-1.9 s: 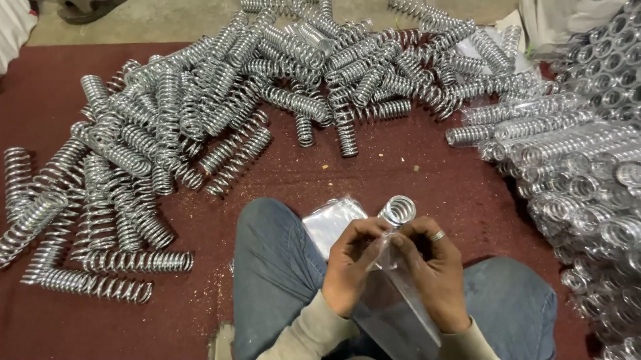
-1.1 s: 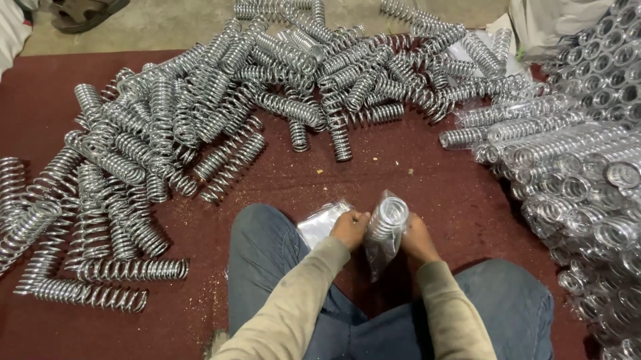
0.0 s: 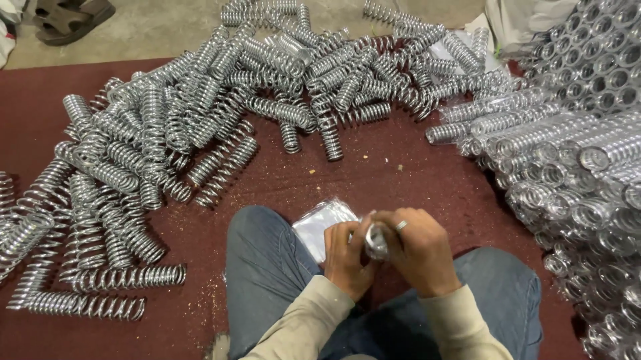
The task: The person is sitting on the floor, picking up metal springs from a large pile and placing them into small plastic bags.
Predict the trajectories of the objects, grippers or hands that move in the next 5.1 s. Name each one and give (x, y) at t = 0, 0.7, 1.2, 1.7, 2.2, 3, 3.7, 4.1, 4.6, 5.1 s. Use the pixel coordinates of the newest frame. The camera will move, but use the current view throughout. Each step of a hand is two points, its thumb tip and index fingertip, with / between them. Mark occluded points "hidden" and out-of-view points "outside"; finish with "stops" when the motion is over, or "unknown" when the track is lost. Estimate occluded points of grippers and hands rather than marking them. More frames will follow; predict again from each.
chrome coil spring: (378, 241) (506, 178) hidden hidden hidden hidden hidden hidden hidden hidden
chrome coil spring: (327, 129) (327, 129) (332, 130) (407, 200) (396, 214) (397, 216) (397, 216) (392, 217) (391, 215) (383, 223)
clear plastic bag: (378, 241) (506, 178) hidden hidden hidden hidden hidden hidden hidden hidden
clear plastic bag: hidden hidden hidden hidden (333, 212) (368, 288) (397, 257) (383, 209) (384, 199) (383, 221)
left hand: (379, 247)/(370, 215) (356, 236)/(349, 223) (351, 146)/(323, 144) (381, 252)/(388, 228) (312, 199)/(311, 195) (400, 252)/(396, 251) (394, 191)/(394, 202) (372, 231)/(362, 224) (390, 245)/(383, 227) (393, 228)/(382, 205)
right hand: (378, 224)/(377, 222) (541, 211)/(532, 177) unknown

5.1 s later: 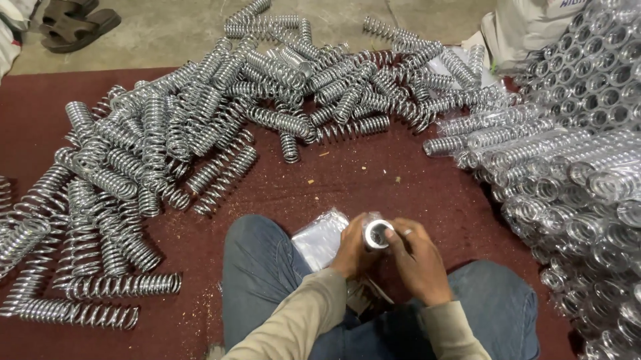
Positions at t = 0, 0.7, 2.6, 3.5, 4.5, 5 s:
chrome coil spring: (377, 236) (385, 254) hidden hidden hidden hidden
chrome coil spring: (226, 180) (226, 180) (239, 176) (383, 225) (391, 223) (391, 223)
clear plastic bag: (377, 234) (385, 254) hidden hidden hidden hidden
clear plastic bag: (367, 297) (367, 297) (367, 297) (360, 281) (362, 307) (406, 251)
left hand: (386, 241)/(376, 218) (410, 269)/(385, 229) (240, 203)/(223, 190) (334, 258)/(332, 252) (390, 286)/(388, 282) (385, 209)/(385, 217)
right hand: (391, 230)/(385, 224) (396, 241)/(403, 227) unknown

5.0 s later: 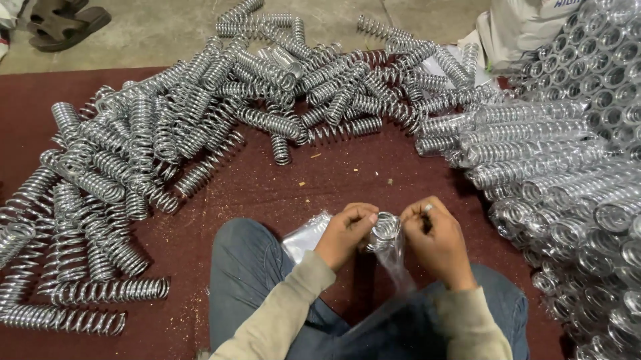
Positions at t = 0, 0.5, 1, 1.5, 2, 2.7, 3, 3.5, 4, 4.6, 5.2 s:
chrome coil spring: (383, 230) (378, 235) (369, 218) (374, 263) (409, 254) (510, 148) (510, 144) hidden hidden hidden hidden
chrome coil spring: (279, 143) (279, 143) (279, 143) (279, 143) (279, 143) (279, 143) (278, 134) (275, 133) (368, 195) (380, 251) (383, 253)
clear plastic bag: (394, 260) (370, 238) (370, 210) (376, 263) (404, 256) (514, 149) (516, 147) hidden hidden hidden hidden
clear plastic bag: hidden hidden hidden hidden hidden hidden hidden hidden hidden (310, 225) (356, 322)
left hand: (374, 216)/(375, 223) (355, 244)/(350, 235) (375, 256)/(362, 237) (389, 261)/(398, 254) (365, 284)/(346, 251) (293, 185)/(290, 184) (283, 149)/(270, 149) (293, 135)/(269, 135) (337, 226)/(319, 200) (292, 208)/(294, 197) (369, 282)/(371, 275)
right hand: (404, 220)/(401, 223) (385, 244)/(385, 241) (366, 271)/(376, 234) (380, 272)/(377, 268) (451, 257)/(429, 235) (460, 173)/(464, 145) (493, 169)/(484, 151) (427, 206)/(430, 184) (353, 208)/(369, 189) (354, 247)/(373, 232) (392, 275)/(390, 271)

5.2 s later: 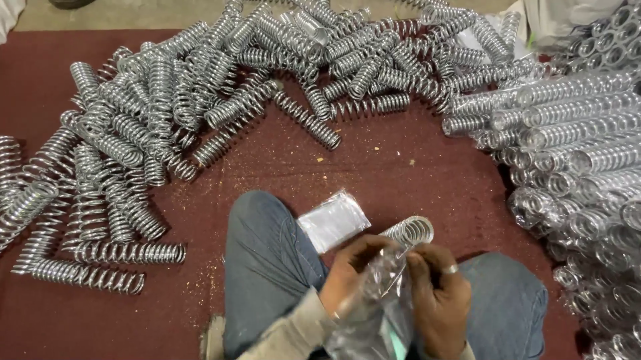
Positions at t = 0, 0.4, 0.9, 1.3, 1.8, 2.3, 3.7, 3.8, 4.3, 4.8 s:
chrome coil spring: (406, 234) (406, 234) (405, 231) (406, 235) (385, 227) (414, 232) hidden hidden hidden hidden
chrome coil spring: (306, 120) (306, 120) (306, 120) (306, 120) (306, 120) (306, 120) (365, 200) (374, 213) (400, 226) (402, 228)
clear plastic bag: (376, 300) (375, 306) (399, 254) (410, 248) (384, 220) (414, 232) hidden hidden hidden hidden
clear plastic bag: hidden hidden hidden hidden (385, 310) (385, 310) (385, 310) (385, 310) (354, 271) (380, 269)
left hand: (392, 261)/(394, 255) (387, 236)/(390, 254) (384, 219)/(381, 231) (381, 245)/(388, 221) (396, 265)/(374, 227) (411, 226)/(412, 222) (379, 228)/(368, 212) (374, 235)/(368, 231) (353, 246)/(334, 243) (389, 283)/(376, 251)
right hand: (416, 256)/(414, 252) (416, 266)/(412, 268) (420, 235)/(419, 218) (406, 263)/(406, 242) (392, 273)/(392, 237) (418, 230)/(424, 205) (390, 207)/(376, 222) (368, 223)/(368, 227) (376, 235)/(388, 216) (401, 251)/(397, 250)

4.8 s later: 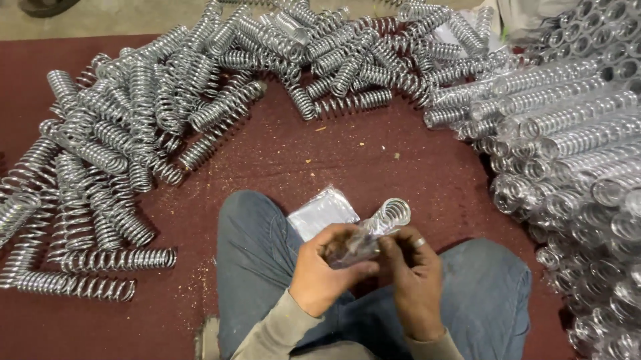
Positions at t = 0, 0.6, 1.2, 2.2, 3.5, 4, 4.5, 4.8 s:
chrome coil spring: (386, 217) (386, 217) (386, 217) (387, 222) (489, 147) outside hidden hidden
chrome coil spring: (119, 260) (119, 260) (119, 260) hidden hidden hidden (231, 214) (389, 207)
clear plastic bag: (356, 248) (368, 304) (399, 253) (376, 209) (499, 143) outside hidden hidden
left hand: (376, 271)/(363, 242) (390, 280)/(385, 272) (386, 196)/(383, 207) (372, 246)/(373, 216) unknown
right hand: (387, 240)/(383, 239) (405, 255)/(408, 261) (412, 202)/(409, 202) (397, 241)/(395, 239) (520, 184)/(505, 158) (575, 155)/(582, 148) (312, 246)/(319, 200) (359, 208)/(374, 195)

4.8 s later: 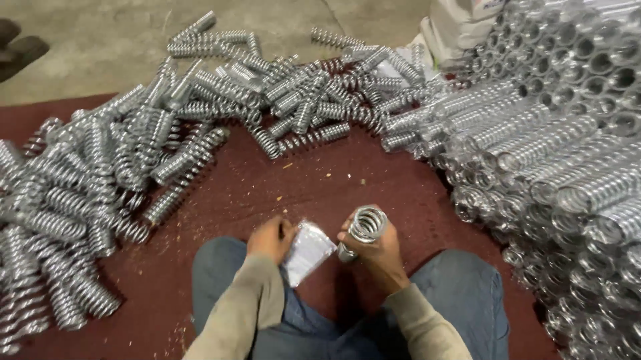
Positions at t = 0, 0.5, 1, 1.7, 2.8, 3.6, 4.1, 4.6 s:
chrome coil spring: (361, 232) (338, 253) (337, 253) (337, 253) (333, 252) (341, 290) (585, 117) (492, 133)
clear plastic bag: hidden (292, 245) (300, 333) (353, 314) (328, 249) (338, 291) (584, 117) (492, 133)
left hand: (297, 235)/(289, 233) (271, 222)/(271, 208) (302, 272)/(306, 257) (337, 234)/(342, 238) (352, 275)/(329, 255) (327, 305)/(309, 278) unknown
right hand: (333, 237)/(345, 222) (317, 261)/(337, 222) (344, 252)/(338, 253) (361, 236)/(360, 237) (347, 298)/(347, 254) (380, 280)/(359, 269) (549, 154)/(549, 136) (344, 259)/(333, 225)

